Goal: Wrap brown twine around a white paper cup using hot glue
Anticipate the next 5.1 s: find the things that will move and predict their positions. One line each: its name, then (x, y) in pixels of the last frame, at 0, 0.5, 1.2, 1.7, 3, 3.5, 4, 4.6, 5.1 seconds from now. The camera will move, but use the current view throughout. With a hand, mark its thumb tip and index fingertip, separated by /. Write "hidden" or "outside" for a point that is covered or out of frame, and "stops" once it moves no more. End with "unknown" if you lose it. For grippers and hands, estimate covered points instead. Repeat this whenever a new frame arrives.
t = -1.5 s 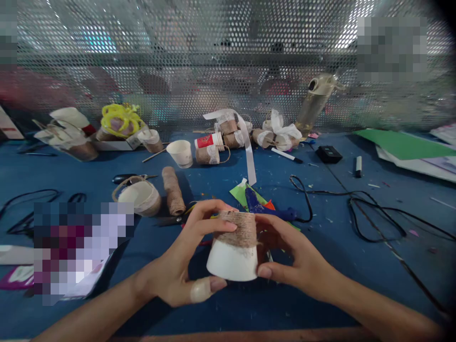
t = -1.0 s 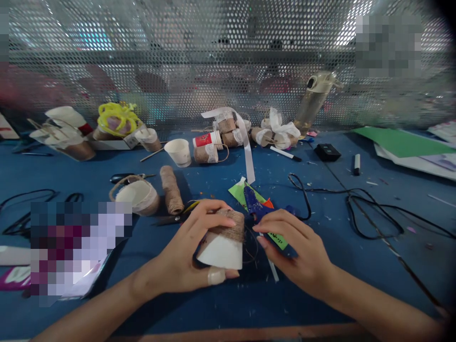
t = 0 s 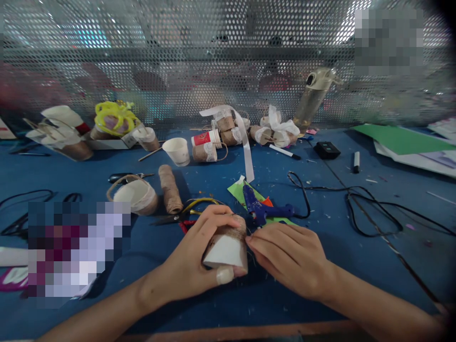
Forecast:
white paper cup partly wrapped in twine: (227, 245) (228, 251) (227, 250) (222, 243) (198, 219) (192, 218) (197, 232) (227, 245) (228, 241)
left hand: (242, 272)/(239, 227) (244, 282)/(239, 232) (245, 283)/(239, 231) (239, 276)/(232, 225) (172, 231)/(197, 191) (145, 233)/(184, 187) (147, 284)/(180, 198) (214, 284)/(221, 218) (217, 276)/(220, 203)
right hand: (257, 252)/(249, 244) (257, 243)/(253, 247) (255, 246)/(250, 246) (260, 243)/(255, 249) (255, 263)/(265, 267) (251, 257)/(254, 256) (260, 234)/(263, 235) (276, 221)/(260, 202) (283, 224)/(270, 211)

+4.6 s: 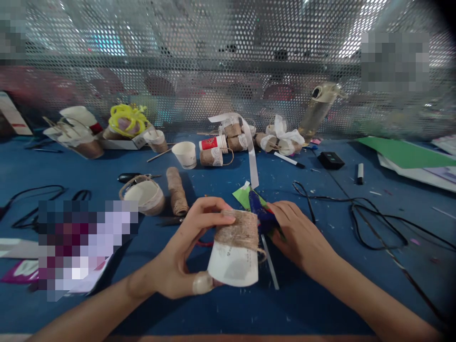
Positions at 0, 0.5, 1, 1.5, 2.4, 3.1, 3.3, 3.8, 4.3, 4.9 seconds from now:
white paper cup partly wrapped in twine: (235, 248) (236, 244) (226, 238) (222, 236) (223, 232) (221, 233) (217, 235) (221, 235) (218, 236) (216, 238)
blue hot glue gun: (264, 215) (270, 217) (302, 237) (317, 257) (312, 261) (305, 268) (304, 267) (307, 270) (307, 270) (306, 275)
left hand: (221, 286)/(230, 221) (224, 279)/(229, 207) (214, 269)/(216, 205) (212, 267)/(208, 215) (222, 274)/(222, 211) (229, 276)/(224, 209) (228, 281)/(220, 210) (228, 277)/(222, 213) (223, 285)/(212, 211) (225, 296)/(221, 200)
right hand: (280, 228)/(264, 208) (287, 232)/(274, 217) (286, 231)/(295, 234) (290, 256)/(311, 258) (288, 259)/(312, 259) (292, 262)/(304, 260) (288, 262)/(301, 260) (290, 264)/(303, 262) stops

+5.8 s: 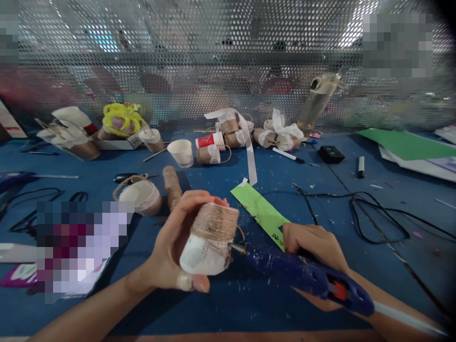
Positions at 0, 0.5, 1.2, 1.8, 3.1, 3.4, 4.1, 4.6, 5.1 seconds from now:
white paper cup partly wrapped in twine: (210, 238) (211, 239) (208, 239) (205, 239) (207, 242) (204, 241) (214, 242) (212, 239) (204, 228)
blue hot glue gun: (306, 276) (306, 274) (304, 274) (304, 274) (306, 279) (306, 279) (318, 281) (314, 278) (273, 228)
left hand: (213, 305)/(215, 203) (216, 309)/(217, 204) (203, 306)/(212, 203) (194, 291)/(208, 200) (177, 304)/(212, 203) (174, 295)/(207, 202) (182, 290)/(220, 204) (180, 270)/(219, 201) (180, 279)/(202, 191)
right hand: (289, 264)/(306, 264) (284, 265)/(298, 262) (287, 262)/(304, 262) (286, 262)/(302, 264) (283, 249)/(300, 267) (283, 248)/(300, 265) (289, 264)/(313, 269) (289, 267)/(307, 268) (279, 227)/(271, 221)

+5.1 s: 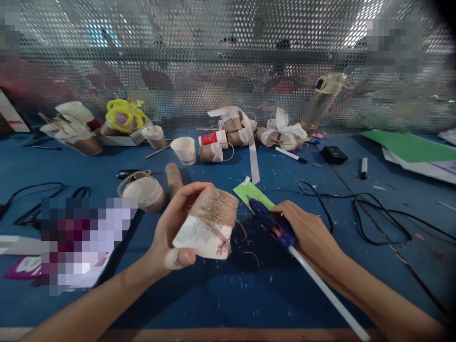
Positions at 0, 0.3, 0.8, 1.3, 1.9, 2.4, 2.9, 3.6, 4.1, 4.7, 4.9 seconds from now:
white paper cup partly wrapped in twine: (209, 224) (218, 232) (229, 238) (227, 236) (232, 244) (234, 249) (236, 255) (235, 255) (234, 252) (232, 246) (233, 245)
blue hot glue gun: (275, 226) (269, 208) stops
left hand: (186, 273)/(206, 188) (221, 286)/(219, 197) (241, 277)/(237, 212) (240, 272)/(235, 210) (238, 285)/(233, 214) (242, 301)/(234, 220) (240, 310)/(236, 227) (241, 316)/(232, 224) (241, 317)/(231, 219) (241, 292)/(243, 215) (241, 281)/(247, 216)
right hand: (281, 225)/(274, 219) (282, 215)/(270, 200) (251, 279)/(254, 269) (257, 254)/(261, 257) (259, 246)/(262, 253) (258, 248)/(262, 255) (255, 252)/(260, 259) (255, 255)/(261, 258) (256, 252)/(262, 242) (251, 272)/(252, 223) (250, 268)/(253, 222)

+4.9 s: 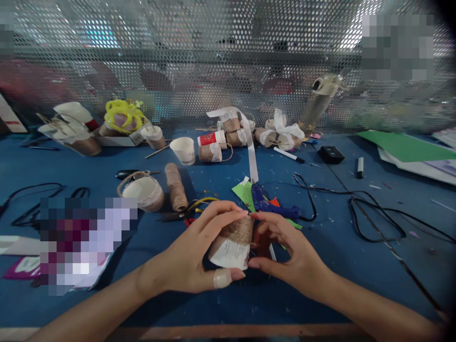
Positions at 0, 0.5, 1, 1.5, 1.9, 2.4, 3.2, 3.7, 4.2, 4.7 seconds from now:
white paper cup partly wrapped in twine: (232, 243) (229, 230) (233, 233) (230, 225) (226, 228) (224, 229) (217, 235) (223, 239) (233, 240) (234, 239)
blue hot glue gun: (269, 207) (267, 208) (271, 216) (299, 205) (320, 235) (317, 252) (312, 252) (275, 213) (271, 205) (271, 205)
left hand: (240, 278)/(246, 215) (233, 254)/(233, 198) (214, 254)/(230, 200) (217, 262)/(226, 193) (214, 275)/(214, 193) (218, 276)/(216, 198) (210, 284)/(206, 197) (212, 291)/(207, 200) (221, 280)/(228, 218) (224, 279)/(231, 217)
right hand: (249, 266)/(252, 220) (275, 215)/(266, 210) (286, 223)/(274, 209) (287, 208)/(289, 204) (292, 235)/(308, 241) (289, 252)/(310, 250) (291, 243)/(309, 246) (283, 221)/(273, 205) (267, 261)/(264, 240) (279, 250)/(281, 250)

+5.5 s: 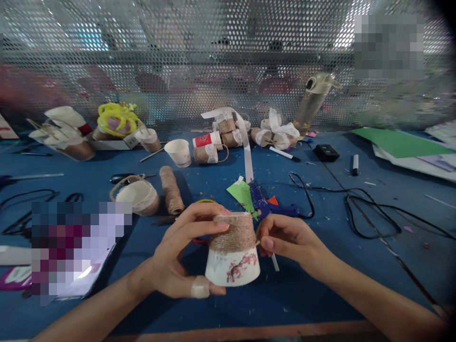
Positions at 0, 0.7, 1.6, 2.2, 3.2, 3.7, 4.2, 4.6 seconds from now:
white paper cup partly wrapped in twine: (233, 249) (231, 259) (223, 241) (219, 237) (228, 244) (222, 228) (214, 223) (217, 226)
blue hot glue gun: (266, 205) (266, 205) (266, 205) (266, 205) (273, 212) (289, 205) (303, 229) (303, 237)
spool of brown twine: (171, 191) (171, 191) (167, 198) (178, 208) stops
left hand: (220, 296)/(224, 227) (234, 319)/(236, 214) (210, 271)/(223, 203) (200, 273)/(215, 200) (224, 285)/(227, 211) (220, 263)/(213, 200) (207, 263)/(197, 195) (214, 261)/(204, 197)
right hand: (261, 242)/(266, 246) (250, 258)/(260, 256) (259, 242)/(269, 255) (267, 262)/(265, 271) (290, 221)/(278, 211) (281, 208)/(287, 211) (283, 232)/(305, 238) (285, 242)/(304, 243)

